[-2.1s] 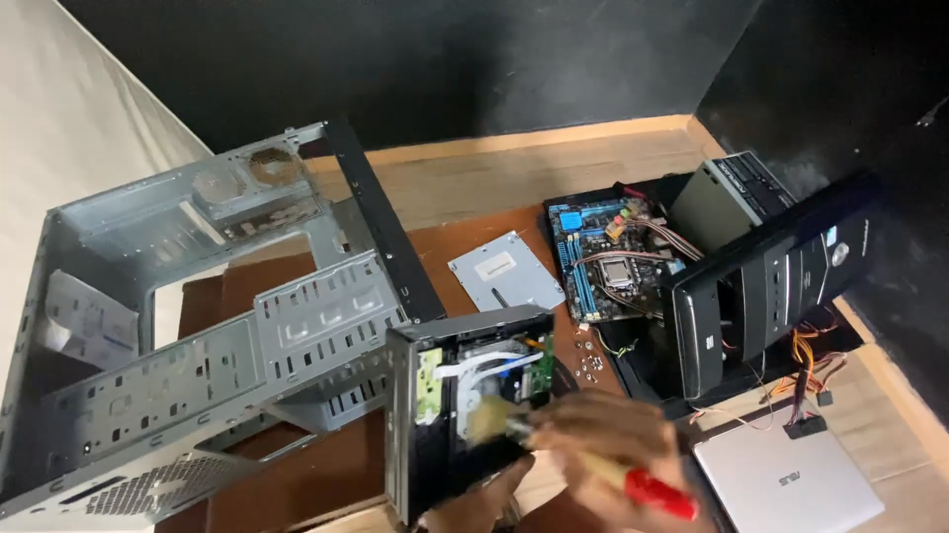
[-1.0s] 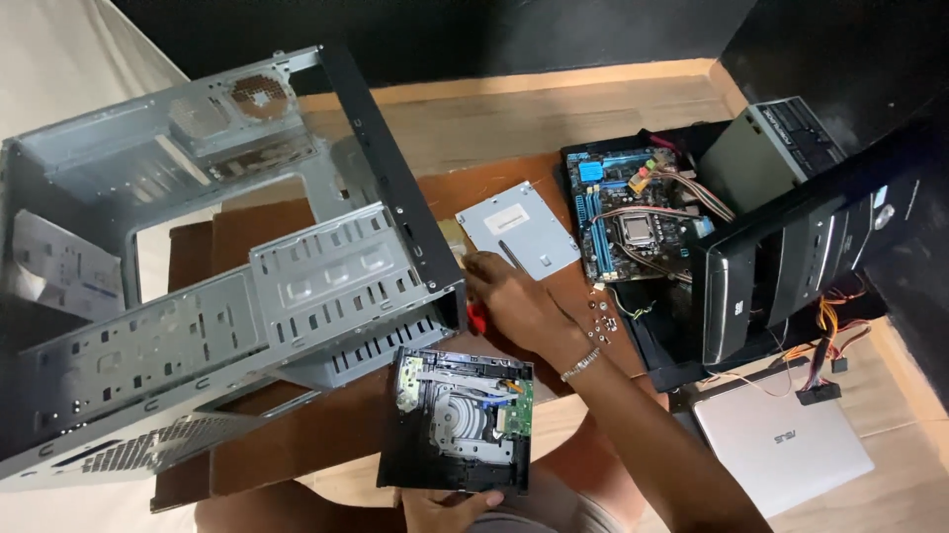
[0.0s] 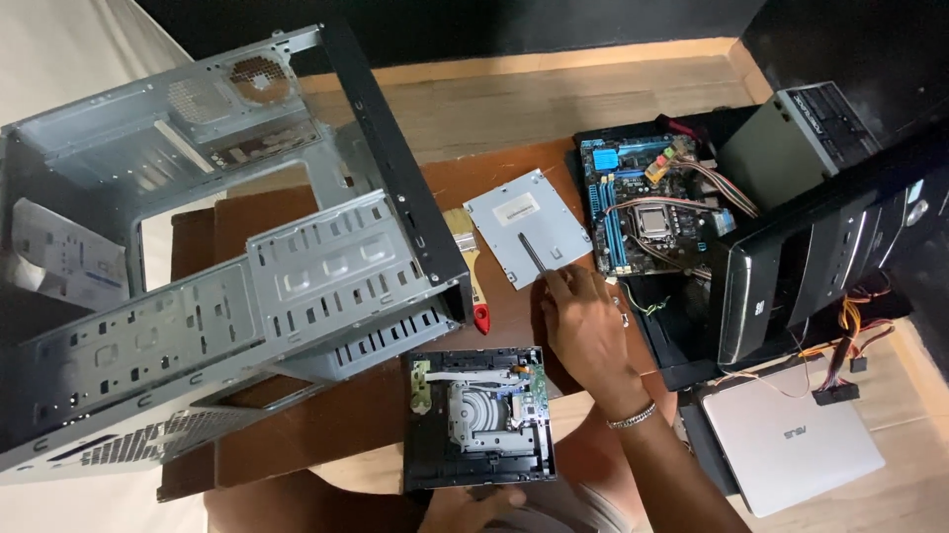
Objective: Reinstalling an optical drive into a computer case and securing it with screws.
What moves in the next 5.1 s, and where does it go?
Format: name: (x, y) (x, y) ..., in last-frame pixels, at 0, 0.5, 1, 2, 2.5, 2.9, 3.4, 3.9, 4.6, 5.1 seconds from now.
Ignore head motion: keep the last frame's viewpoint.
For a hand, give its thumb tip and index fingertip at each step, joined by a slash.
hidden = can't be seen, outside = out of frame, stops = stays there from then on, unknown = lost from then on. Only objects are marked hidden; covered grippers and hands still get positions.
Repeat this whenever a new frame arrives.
optical drive: (477, 419) (482, 410) (491, 390) (493, 387) (489, 388) (490, 387) (491, 385) (491, 380) (497, 366) (483, 366)
grey metal drive cover plate: (526, 228) (526, 228) (526, 228) (519, 224) (517, 226) (517, 219) (504, 206) (578, 208) (548, 426) (564, 411)
black-handled screwdriver: (550, 293) (559, 303) (554, 327) (550, 309) stops
left hand: (516, 500)/(512, 481) (429, 508)/(398, 514) (469, 476)/(429, 490) (469, 479)/(434, 486) (462, 478)/(434, 483) (468, 475)/(437, 485) (469, 470)/(437, 483) (467, 480)/(439, 479) (499, 468)/(493, 416) (507, 474)/(505, 444)
right hand: (552, 302)/(549, 274) (569, 324)/(568, 302) (571, 354)/(570, 333) (529, 235)/(569, 205) (511, 262)/(557, 224) (500, 259)/(558, 205) (503, 224)/(554, 188) (595, 199)/(593, 187) (616, 421)/(619, 412) (628, 439)/(620, 408)

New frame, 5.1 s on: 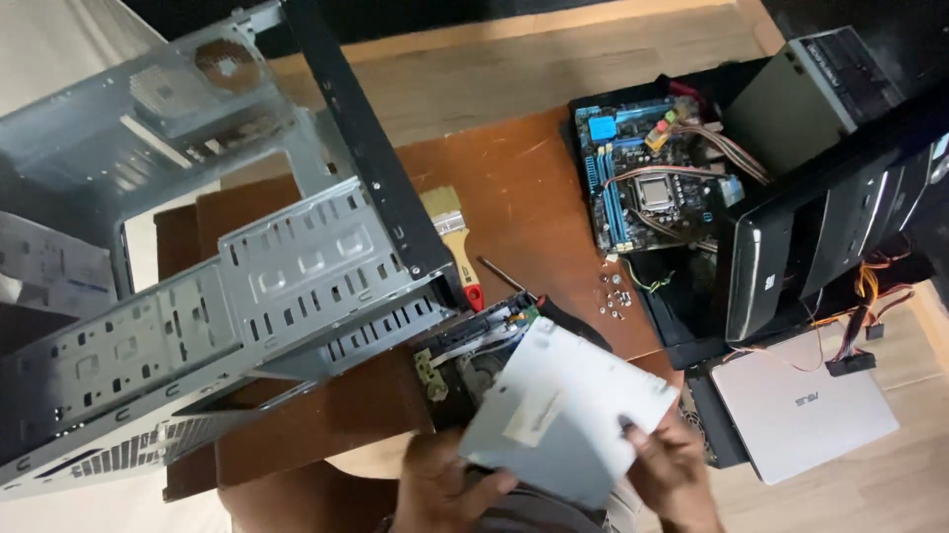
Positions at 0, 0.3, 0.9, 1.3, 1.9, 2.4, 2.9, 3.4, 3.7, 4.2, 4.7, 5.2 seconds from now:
optical drive: (482, 370) (488, 400) (517, 393) (522, 393) (516, 392) (507, 391) (496, 398) (493, 397) (492, 392) stops
grey metal drive cover plate: (566, 413) (604, 404) (553, 397) (541, 389) (523, 386) (510, 388) (496, 397) (493, 395) (492, 391) stops
black-handled screwdriver: (543, 303) (543, 303) (543, 303) (543, 303) (543, 303) (543, 303) (543, 303) (543, 303) (543, 303) (543, 303) (568, 309) (835, 418)
left hand: (509, 481)/(506, 451) (492, 489)/(410, 374) (495, 466)/(433, 359) (496, 487)/(445, 368) (488, 484)/(447, 379) (486, 481)/(447, 378) (492, 485)/(446, 395) (513, 471)/(488, 388) (514, 457)/(489, 381) stops
right hand: (634, 437)/(625, 405) (670, 381)/(665, 346) (596, 361)/(591, 318) (581, 354)/(574, 316) (563, 349)/(564, 308) (550, 347)/(562, 310) (557, 375)/(557, 343) (570, 412)/(552, 423) (582, 410)/(558, 423) (606, 392)/(603, 407) (598, 359)/(613, 333) (918, 430)/(874, 388)

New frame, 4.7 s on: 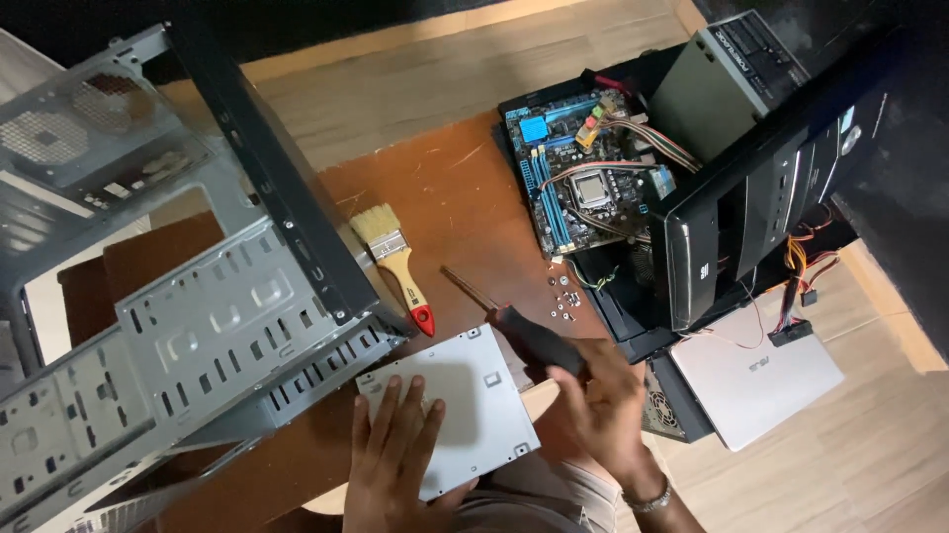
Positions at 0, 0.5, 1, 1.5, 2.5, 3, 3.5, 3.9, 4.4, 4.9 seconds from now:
black-handled screwdriver: (515, 323) (772, 416) (628, 347) (609, 322) (577, 300) (564, 299) (566, 299) (566, 296) (593, 342) (566, 455)
left hand: (470, 480)/(441, 405) (474, 481)/(442, 403) (475, 479)/(441, 402) (472, 480)/(440, 402) (471, 477)/(440, 401) (470, 478)/(440, 402) (470, 476)/(439, 399) (473, 476)/(439, 397) (484, 470)/(441, 391) (509, 473)/(503, 472)
right hand: (549, 371)/(562, 341) (848, 417)/(807, 377) (602, 344)/(619, 325) (602, 330)/(606, 306) (567, 304)/(575, 286) (558, 306)/(569, 281) (564, 299)/(575, 296) (567, 303)/(576, 294) (566, 346)/(571, 322) (518, 484)/(529, 462)

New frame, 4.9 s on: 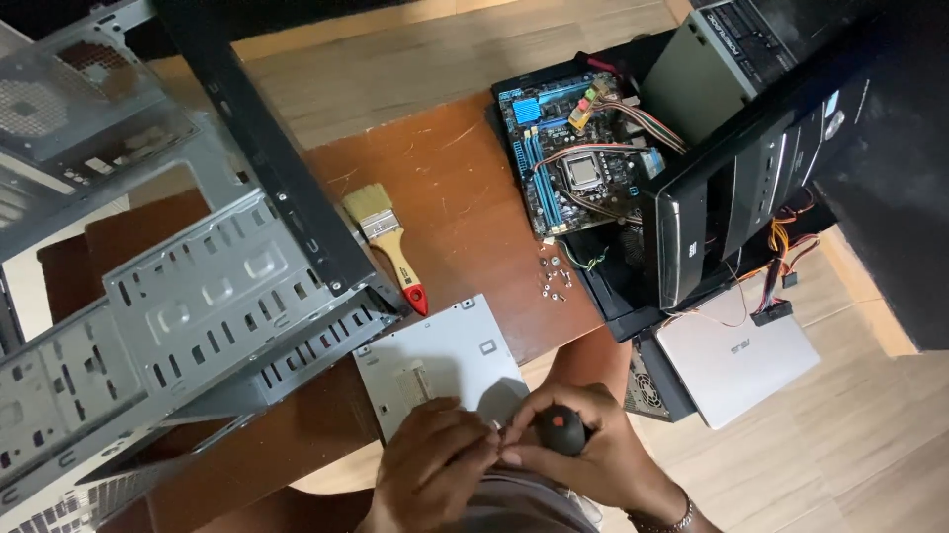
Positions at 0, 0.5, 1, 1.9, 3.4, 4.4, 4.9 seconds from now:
black-handled screwdriver: (558, 429) (634, 384) (699, 419) (644, 387) (632, 371) (603, 382) (591, 386)
small silver screw: (495, 426) (506, 433) (517, 440) (497, 421) (530, 391) stops
left hand: (501, 448)/(495, 447) (496, 431)/(486, 428) (510, 441)/(510, 441) (498, 433)/(497, 433) (514, 417)/(511, 398) stops
right hand: (510, 460)/(521, 437) (620, 418)/(614, 350) (759, 430)/(840, 371) (638, 399)/(749, 317) (616, 396)/(701, 326) (601, 408)/(644, 344) (595, 417)/(626, 358)

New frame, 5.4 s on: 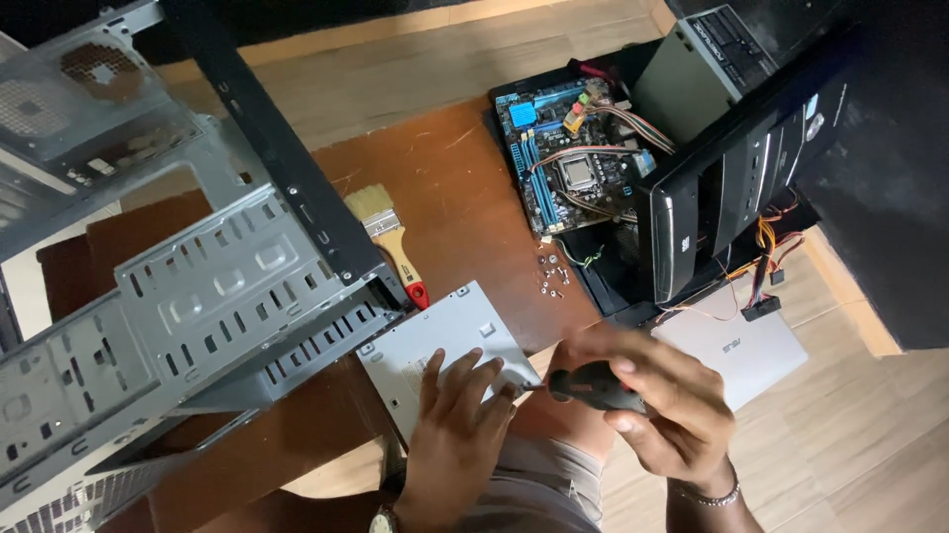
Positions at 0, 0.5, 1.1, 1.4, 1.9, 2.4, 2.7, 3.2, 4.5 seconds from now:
optical drive: (448, 366) (448, 366) (448, 368) (448, 369) (449, 367) (452, 373) (464, 387) (464, 387) (489, 435)
grey metal drive cover plate: (448, 364) (448, 365) (448, 366) (448, 367) (449, 366) (452, 371) (464, 387) (464, 387) (489, 435)
black-handled screwdriver: (584, 385) (572, 378) (587, 381) (591, 383) (657, 328) (531, 293) (511, 285) (496, 300) (496, 300)
left hand: (511, 410)/(510, 389) (511, 409)/(508, 391) (511, 410)/(513, 387) (512, 410)/(511, 390) (522, 424)/(507, 385) (457, 448)/(431, 409) (362, 468)/(343, 443) (205, 457)/(132, 449) (411, 440)/(407, 399)
right hand: (601, 422)/(611, 365) (603, 406)/(601, 360) (581, 406)/(617, 348) (584, 406)/(617, 353) (717, 341)/(754, 295) (545, 336)/(574, 335) (534, 329)/(549, 316) (557, 345)/(577, 372) (535, 461)/(524, 440)

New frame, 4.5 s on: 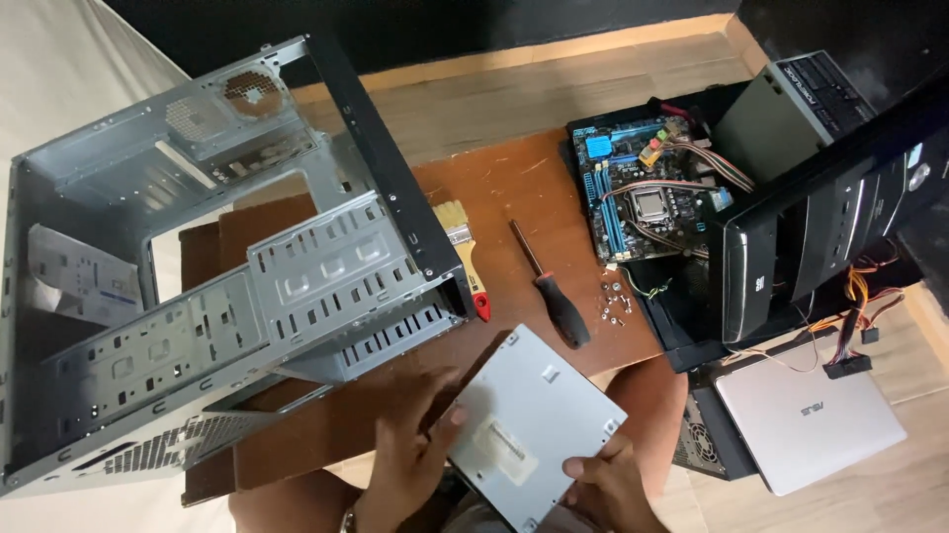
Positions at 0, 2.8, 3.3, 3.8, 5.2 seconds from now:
optical drive: (531, 426) hidden hidden hidden (501, 400)
grey metal drive cover plate: (531, 426) hidden hidden hidden (477, 410)
open metal computer case: (230, 266) (247, 278) (257, 281) (267, 279) (271, 280)
left hand: (459, 412)/(458, 376) (253, 398)/(264, 359) (269, 406)/(277, 360) (314, 389)/(313, 348) (341, 396)/(317, 355)

